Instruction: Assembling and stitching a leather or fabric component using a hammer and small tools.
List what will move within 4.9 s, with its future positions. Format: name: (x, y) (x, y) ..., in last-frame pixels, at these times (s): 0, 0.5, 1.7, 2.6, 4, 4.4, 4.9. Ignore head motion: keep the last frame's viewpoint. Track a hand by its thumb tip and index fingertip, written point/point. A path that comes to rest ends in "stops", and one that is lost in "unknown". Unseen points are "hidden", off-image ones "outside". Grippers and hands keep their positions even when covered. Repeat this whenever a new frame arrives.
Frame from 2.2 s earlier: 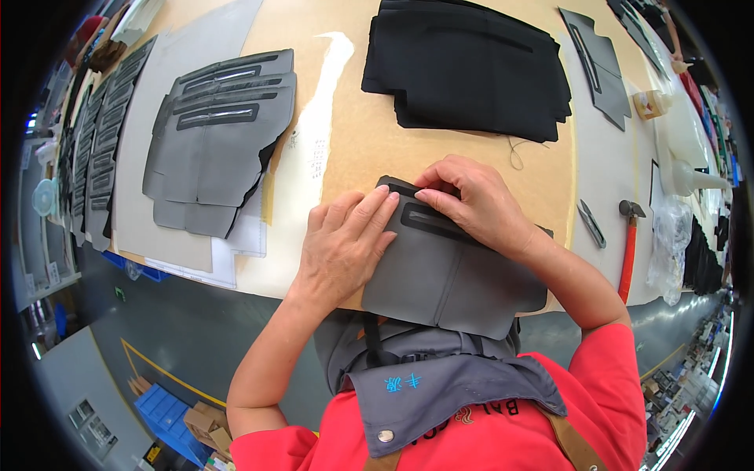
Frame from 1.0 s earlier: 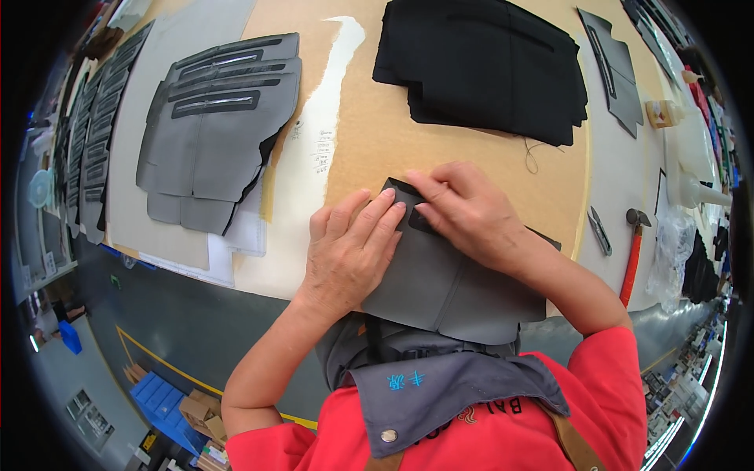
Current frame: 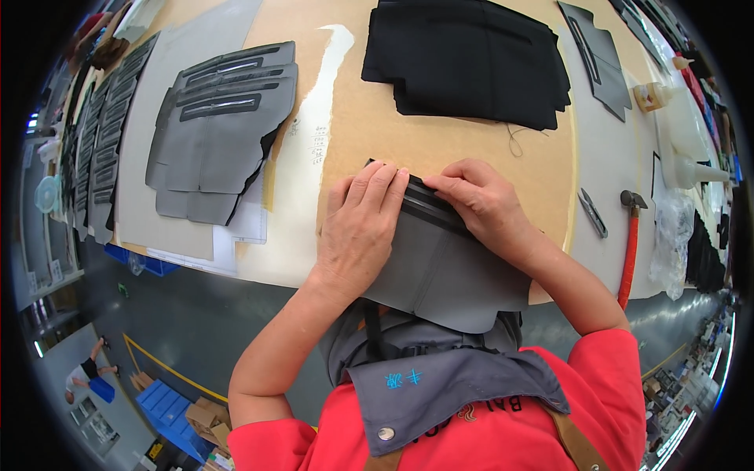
gray leather panel with zipper slot: (434, 250) (427, 247) (412, 247) (408, 254) (409, 253) (410, 253) (420, 256)
left hand: (380, 206)/(403, 171) (383, 213)/(411, 178) (389, 223)/(424, 186) (401, 237)/(431, 200) (433, 245)/(457, 209) (440, 247)/(475, 216) (436, 241)/(471, 210)
right hand: (448, 198)/(430, 172) (448, 202)/(434, 185) (453, 207)/(446, 190) (462, 227)/(445, 208) (490, 225)/(473, 211) (507, 236)/(493, 221) (517, 228)/(503, 214)

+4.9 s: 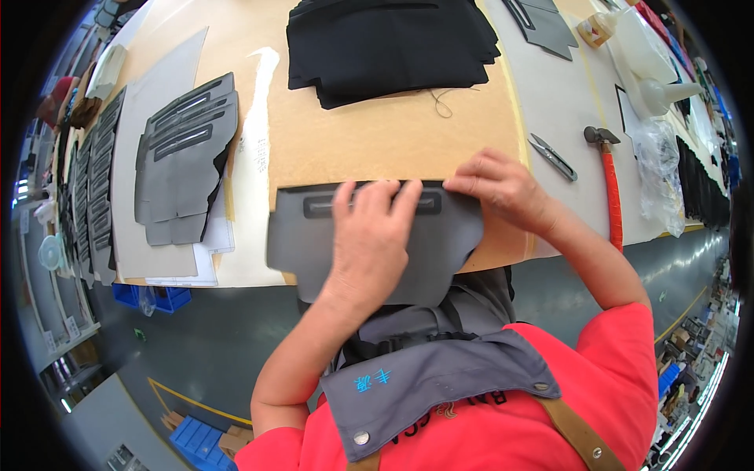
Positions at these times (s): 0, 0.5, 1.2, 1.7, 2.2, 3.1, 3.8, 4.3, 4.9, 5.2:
gray leather panel with zipper slot: (375, 239) (401, 212) (410, 220) (413, 223) (413, 227) (418, 234) (424, 240) (424, 241) (422, 237) (415, 226)
metal thread snips: (554, 157) (550, 153) (432, 157) (411, 176) (410, 206) (408, 223) (416, 232) (415, 231) (445, 218) (471, 213)
left hand: (387, 221)/(414, 184) (348, 193)/(337, 186) (373, 199)/(369, 194) (362, 202)/(369, 210) (363, 204)/(368, 209) (372, 215)/(373, 215) (381, 221)/(380, 227) (382, 222)/(381, 226) (358, 219)/(367, 221) (352, 177)/(362, 182)
right hand: (472, 192)/(450, 180) (551, 156)/(557, 140) (422, 171)/(413, 183) (407, 191)/(415, 192) (415, 219)/(413, 191) (418, 237)/(419, 211) (427, 244)/(431, 225) (422, 243)/(424, 221) (408, 219)/(432, 224) (433, 211)/(439, 212)

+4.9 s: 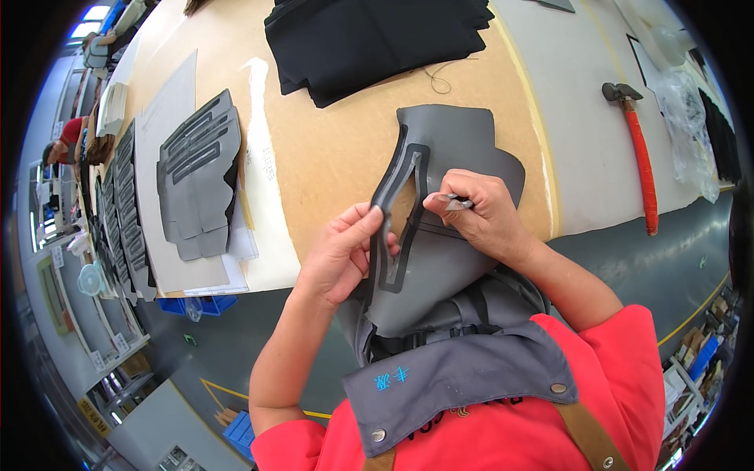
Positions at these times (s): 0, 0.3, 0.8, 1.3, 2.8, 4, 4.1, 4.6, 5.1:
gray leather panel with zipper slot: (441, 221) (429, 212) (419, 228) (422, 215) (426, 265) (419, 223) stops
metal thread snips: (455, 203) (482, 195) (563, 124) stops
left hand: (372, 210)/(383, 211) (357, 171)/(370, 174) (392, 199)/(391, 191) (329, 214)/(327, 190) (276, 283)/(331, 219) (352, 207)/(343, 204) (343, 207)/(337, 208) (351, 205)/(342, 209) (341, 210)/(337, 212)
right hand: (419, 206)/(448, 208) (444, 195)/(453, 195) (516, 140)/(524, 101) (486, 159)/(480, 143) (536, 210)/(510, 179) (486, 170)/(496, 173) stops

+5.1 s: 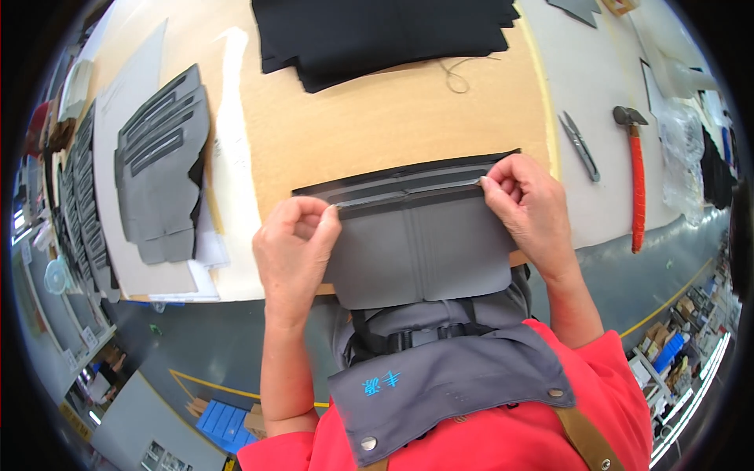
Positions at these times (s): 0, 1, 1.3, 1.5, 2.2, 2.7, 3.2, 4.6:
left hand: (327, 212)/(322, 213) (338, 199)/(325, 194) (338, 192)/(327, 186) (338, 190)/(327, 183) (335, 191)/(324, 183) (333, 232)/(343, 205) (330, 236)/(340, 206) (321, 252)/(344, 207)
right hand: (489, 182)/(497, 184) (391, 204)/(394, 190) (395, 205)/(400, 191) (397, 194)/(403, 186) (383, 203)/(386, 193) (379, 208)/(372, 197) (399, 220)/(361, 207) (397, 218)/(365, 201)

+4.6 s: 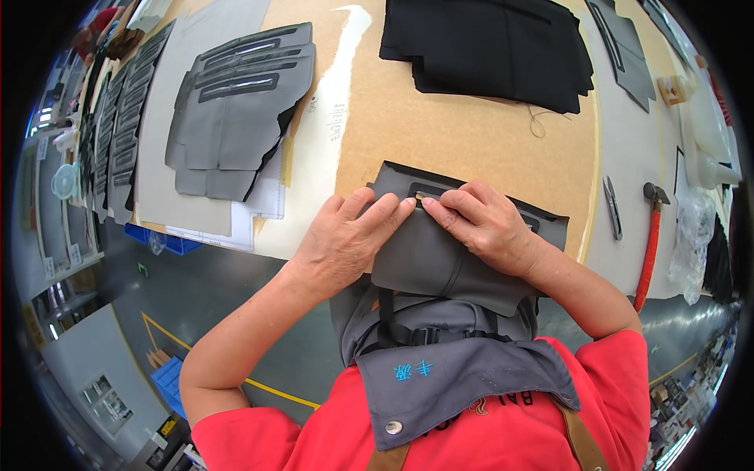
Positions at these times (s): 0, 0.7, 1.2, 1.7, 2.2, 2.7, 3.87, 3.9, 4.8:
left hand: (370, 237)/(408, 201) (369, 233)/(402, 200) (382, 223)/(408, 193) (398, 235)/(434, 202) (408, 249)/(436, 207) (420, 246)/(443, 208) (433, 261)/(459, 227) stops
right hand: (452, 225)/(433, 200) (450, 226)/(429, 200) (453, 219)/(437, 192) (464, 222)/(444, 200) (471, 225)/(458, 213) (475, 227)/(470, 212) (492, 251)/(478, 228) stops

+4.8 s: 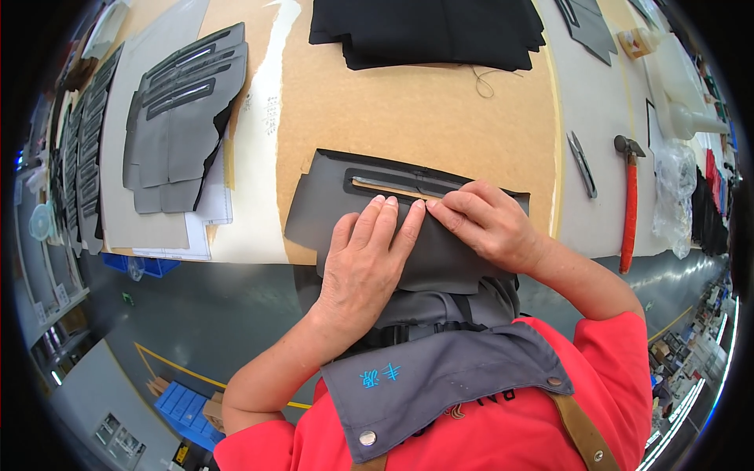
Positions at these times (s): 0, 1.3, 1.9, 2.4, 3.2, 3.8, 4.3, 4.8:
left hand: (390, 244)/(419, 204) (407, 251)/(436, 208) (420, 250)/(447, 210) (430, 256)/(455, 218) (433, 261)/(460, 221) (430, 266)/(463, 229) (430, 267)/(461, 228) (429, 264)/(456, 225)
right hand: (459, 226)/(434, 203) (473, 227)/(455, 211) (481, 227)/(465, 208) (489, 233)/(473, 216) (490, 233)/(481, 219) (499, 244)/(481, 227) (495, 241)/(479, 226) (495, 233)/(484, 224)

